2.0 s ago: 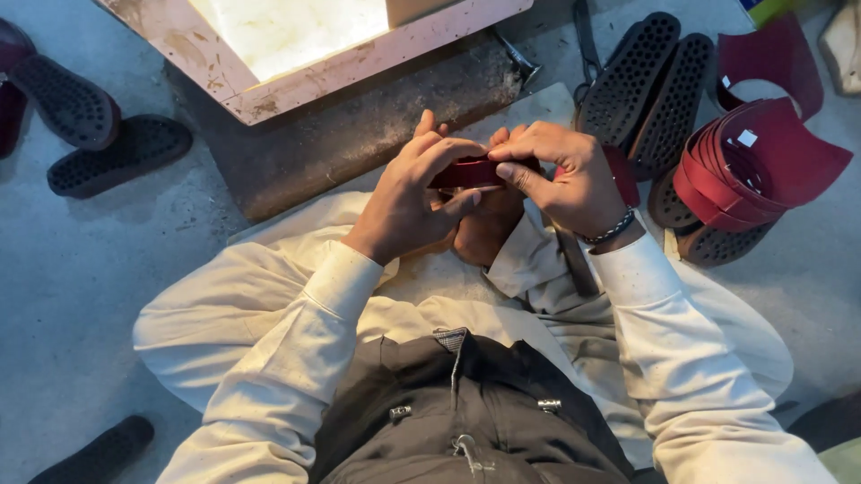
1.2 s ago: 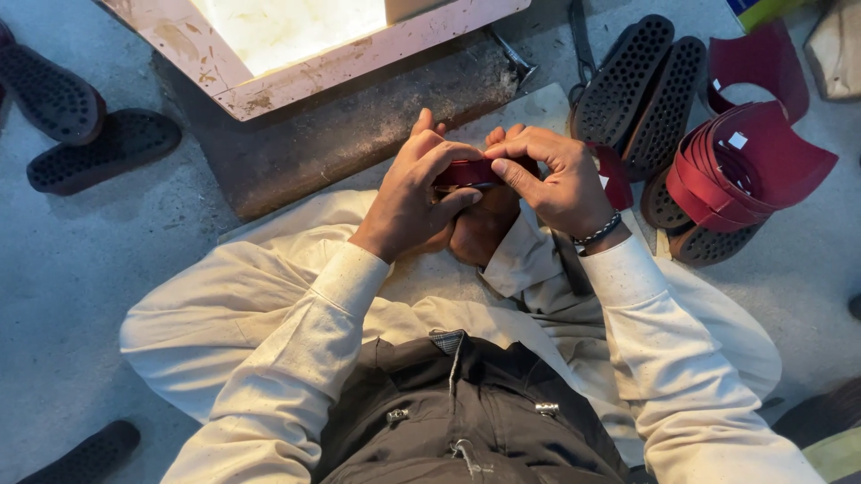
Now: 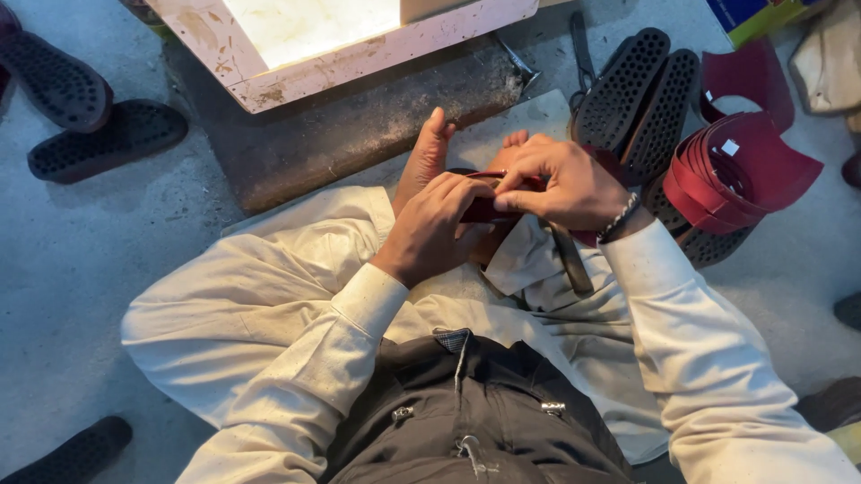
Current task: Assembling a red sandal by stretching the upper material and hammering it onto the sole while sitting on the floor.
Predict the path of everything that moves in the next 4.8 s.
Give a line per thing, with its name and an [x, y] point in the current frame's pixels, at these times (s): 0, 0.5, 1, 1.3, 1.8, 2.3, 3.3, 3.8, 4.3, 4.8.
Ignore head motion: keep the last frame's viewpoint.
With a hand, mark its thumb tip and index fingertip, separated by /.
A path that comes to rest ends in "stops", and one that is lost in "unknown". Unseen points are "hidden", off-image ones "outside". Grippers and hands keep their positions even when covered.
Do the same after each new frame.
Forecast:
red sandal with metal flower ornament: [484, 202] [457, 272] [465, 277] [456, 277] [462, 270] [453, 271] [446, 274] [452, 268] stops
left hand: [489, 230]/[493, 196] [461, 320]/[455, 277] [469, 336]/[453, 277] [465, 334]/[447, 280] [466, 335]/[446, 280] [463, 326]/[445, 284] [457, 278]/[447, 278] [468, 278]/[458, 283] [445, 237]/[427, 210] [453, 229]/[443, 232]
right hand: [500, 206]/[503, 187] [475, 254]/[478, 264] [456, 284]/[465, 291] [453, 261]/[462, 263] [468, 272]/[485, 279] [450, 268]/[465, 273] [448, 250]/[457, 250] [454, 264]/[471, 219] [447, 266]/[460, 218] [448, 269]/[460, 228]

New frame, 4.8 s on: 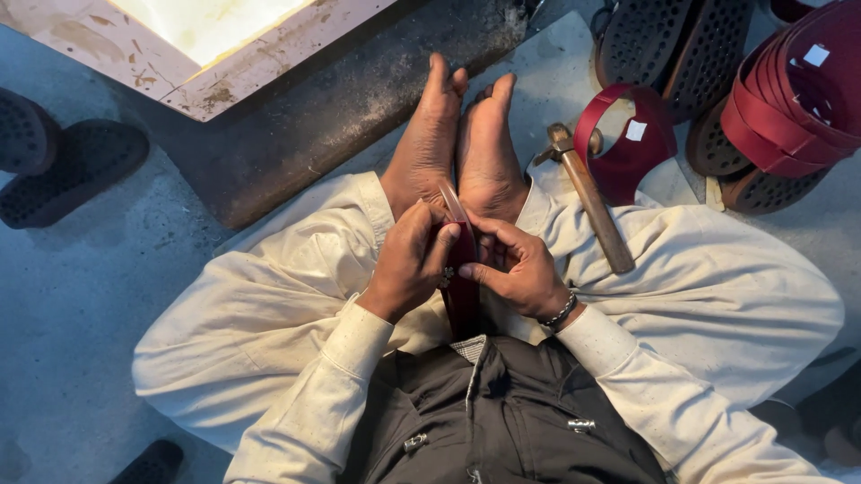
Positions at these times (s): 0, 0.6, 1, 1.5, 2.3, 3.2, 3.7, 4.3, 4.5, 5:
red sandal with metal flower ornament: [461, 261] [459, 258] [456, 263] [460, 278] [457, 275] [456, 265] [460, 259] [450, 270] [459, 269] [443, 262]
left hand: [458, 226]/[447, 229] [455, 221]/[448, 228] [458, 221]/[450, 231] [460, 224]/[456, 216] [462, 340]/[434, 303] [464, 330]/[440, 311] [443, 302]/[431, 313] [439, 309]/[419, 255] [442, 299]/[434, 249] [437, 295]/[426, 247]
right hand: [459, 268]/[467, 216] [458, 239]/[464, 213] [463, 221]/[472, 218] [492, 231]/[492, 227] [458, 293]/[466, 289] [468, 281]/[481, 290] [453, 270]/[476, 291] [466, 240]/[464, 231] [479, 242]/[476, 240] [456, 231]/[456, 229]

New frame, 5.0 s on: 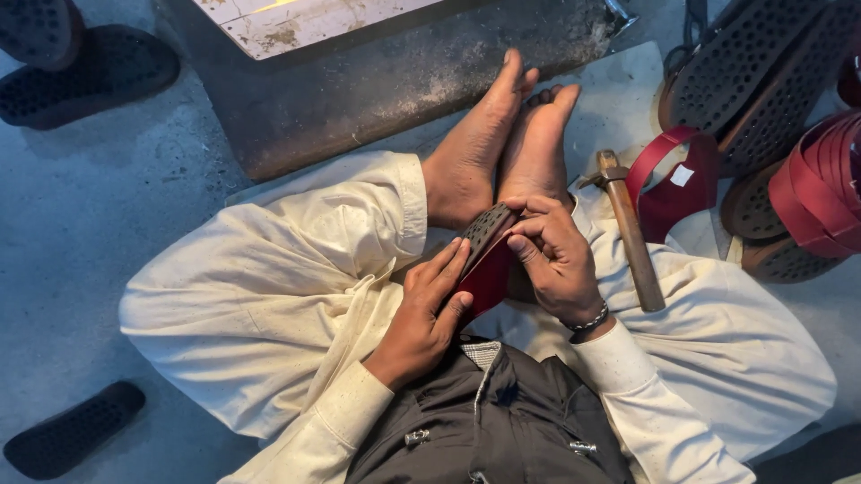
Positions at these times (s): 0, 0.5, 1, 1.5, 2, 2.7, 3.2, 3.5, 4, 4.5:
red sandal with metal flower ornament: [486, 265] [490, 260] [496, 261] [497, 266] [498, 267] [493, 254] [428, 252] [456, 290] [435, 280] [423, 275]
wooden-handled hammer: [627, 225] [627, 225] [627, 225] [627, 225] [627, 225] [627, 225] [624, 216] [598, 205] [432, 351] [409, 360]
left hand: [470, 297]/[469, 245] [474, 275]/[481, 229] [491, 251]/[484, 235] [497, 244]/[507, 202] [503, 243]/[507, 199] [516, 270]/[507, 204] [426, 272]/[425, 246] [446, 307]/[456, 290] [420, 296]/[448, 266] [427, 308]/[422, 244]
right hand: [511, 237]/[509, 235] [510, 230]/[512, 229] [513, 229]/[518, 231] [520, 233]/[534, 216] [513, 232]/[515, 235] [508, 221]/[512, 232] [609, 232]/[626, 205] [567, 265]/[594, 183] [460, 362]/[444, 314] [410, 475]/[420, 328]

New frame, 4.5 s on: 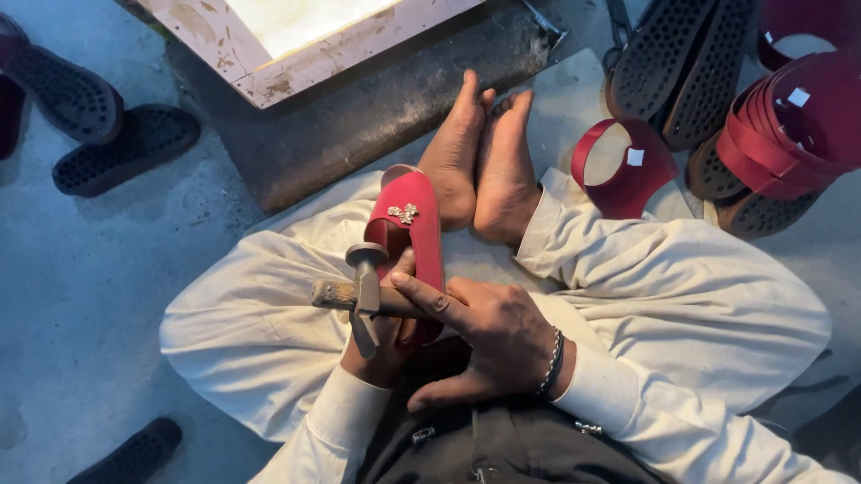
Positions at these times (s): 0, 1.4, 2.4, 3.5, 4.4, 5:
red sandal with metal flower ornament: [409, 251] [459, 344] [393, 302] [406, 300] [412, 332] [415, 367]
wooden-handled hammer: [397, 301] [494, 197] [403, 364] [556, 260] [565, 223] [649, 178]
left hand: [413, 271]/[408, 231] [483, 294]/[486, 262] [364, 220]/[367, 204] [378, 209]/[363, 187] [464, 240]/[457, 196] [476, 292]/[479, 275]
right hand: [413, 408]/[403, 275] [533, 356]/[481, 196] [427, 434]/[399, 327] [536, 273]/[512, 265] [550, 219]/[534, 226] [608, 210]/[587, 209]

